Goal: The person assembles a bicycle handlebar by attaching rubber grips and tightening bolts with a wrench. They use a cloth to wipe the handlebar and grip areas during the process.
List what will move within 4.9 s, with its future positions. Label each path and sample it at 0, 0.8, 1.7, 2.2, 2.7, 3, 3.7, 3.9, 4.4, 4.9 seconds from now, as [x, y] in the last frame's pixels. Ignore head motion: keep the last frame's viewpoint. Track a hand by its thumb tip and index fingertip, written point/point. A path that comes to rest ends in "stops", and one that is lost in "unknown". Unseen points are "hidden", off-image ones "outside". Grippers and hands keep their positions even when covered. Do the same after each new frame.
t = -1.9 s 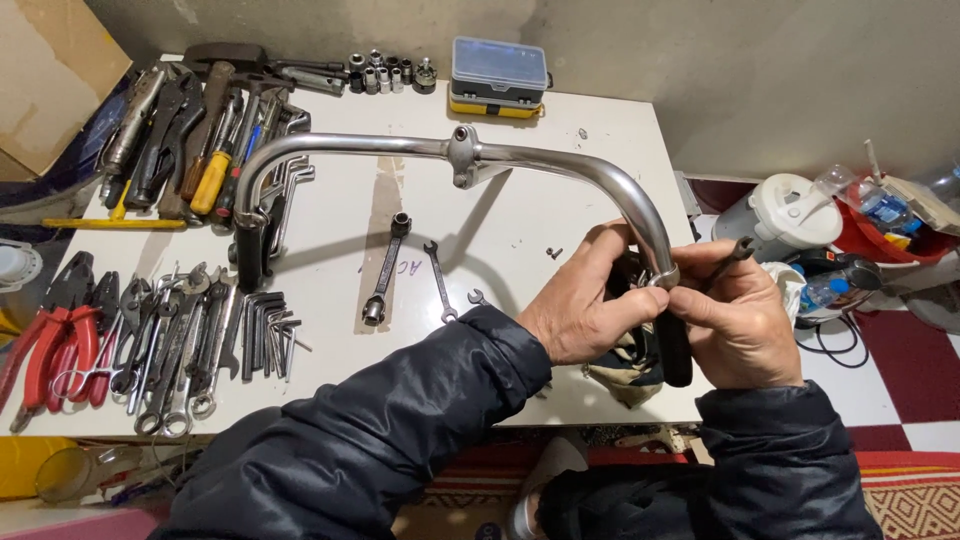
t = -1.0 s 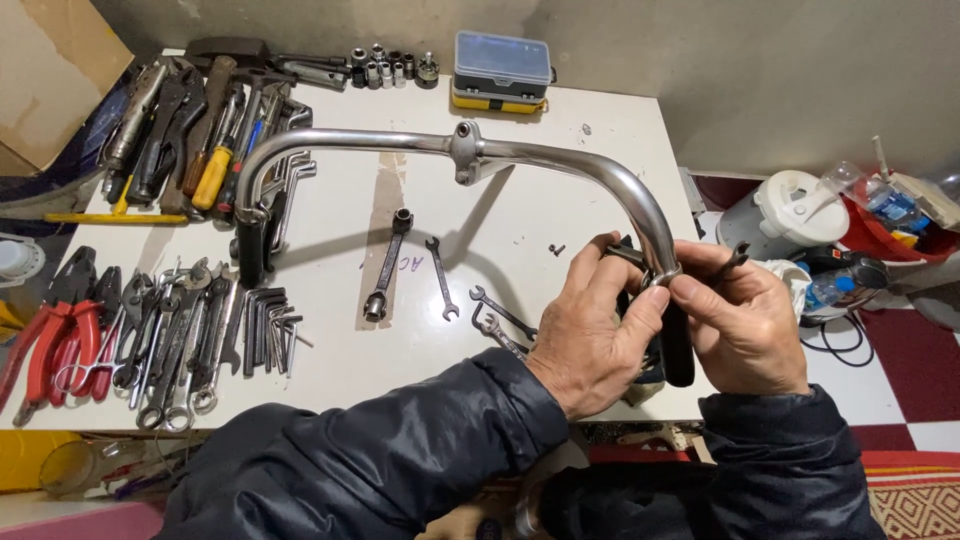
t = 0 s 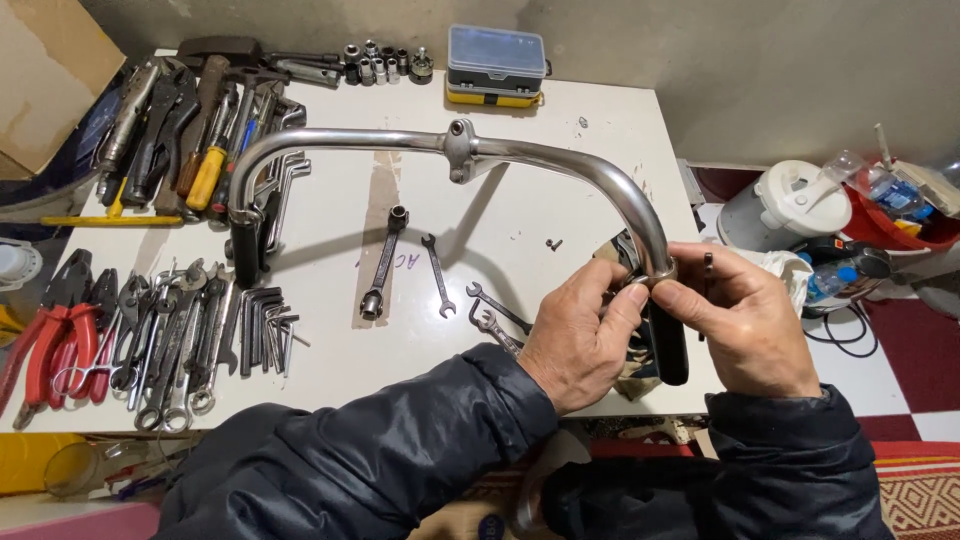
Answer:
chrome bicycle handlebar with black grips: [461, 145] [446, 143] [454, 150] [451, 141] [464, 127] [467, 119] [459, 109] [455, 110] [444, 114] [434, 115]
dark open-end wrench: [708, 274] [708, 266] [676, 288] [630, 293] [600, 297] hidden hidden hidden hidden hidden
small dark bolt: [557, 245] [557, 245] [557, 245] hidden hidden hidden hidden hidden hidden [640, 217]
left hand: [637, 290]/[635, 294] [628, 278]/[626, 260] [630, 298]/[628, 293] [635, 261]/[636, 261] [640, 209]/[633, 218] [637, 209]/[634, 210] [647, 214]/[634, 213] [644, 213]/[632, 212] [635, 223]/[632, 219] [632, 226]/[627, 224]
right hand: [659, 290]/[653, 251] [657, 266]/[674, 241] [650, 296]/[635, 259] [694, 258]/[678, 225] [583, 311]/[583, 304] [555, 290]/[552, 304] [543, 296]/[541, 301] [544, 317]/[543, 319] [557, 349]/[555, 346] [659, 238]/[656, 219]

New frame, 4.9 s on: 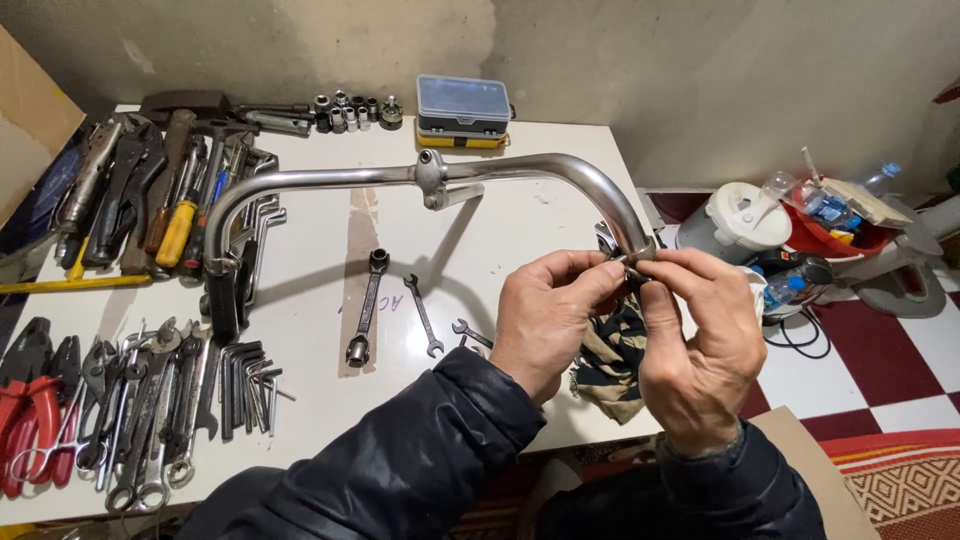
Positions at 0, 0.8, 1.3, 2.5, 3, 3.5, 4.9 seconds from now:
left hand: [622, 267]/[616, 265] [619, 273]/[614, 268] [620, 276]/[618, 275] [601, 277]/[610, 271] [613, 294]/[627, 294] [611, 296]/[624, 295] [525, 272]/[521, 273]
right hand: [651, 280]/[646, 262] [644, 277]/[640, 266] [635, 281]/[656, 260] [636, 296]/[643, 248] [637, 306]/[634, 240] [630, 305]/[604, 288] [622, 292]/[603, 282]

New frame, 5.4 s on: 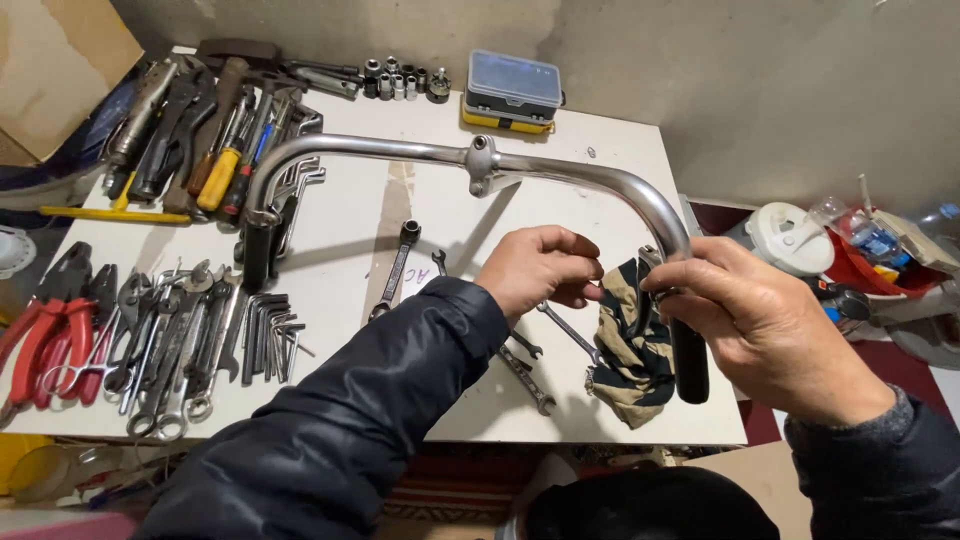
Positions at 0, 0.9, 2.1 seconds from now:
left hand: [601, 272]/[599, 261] [633, 295]/[637, 292] [625, 289]/[635, 286]

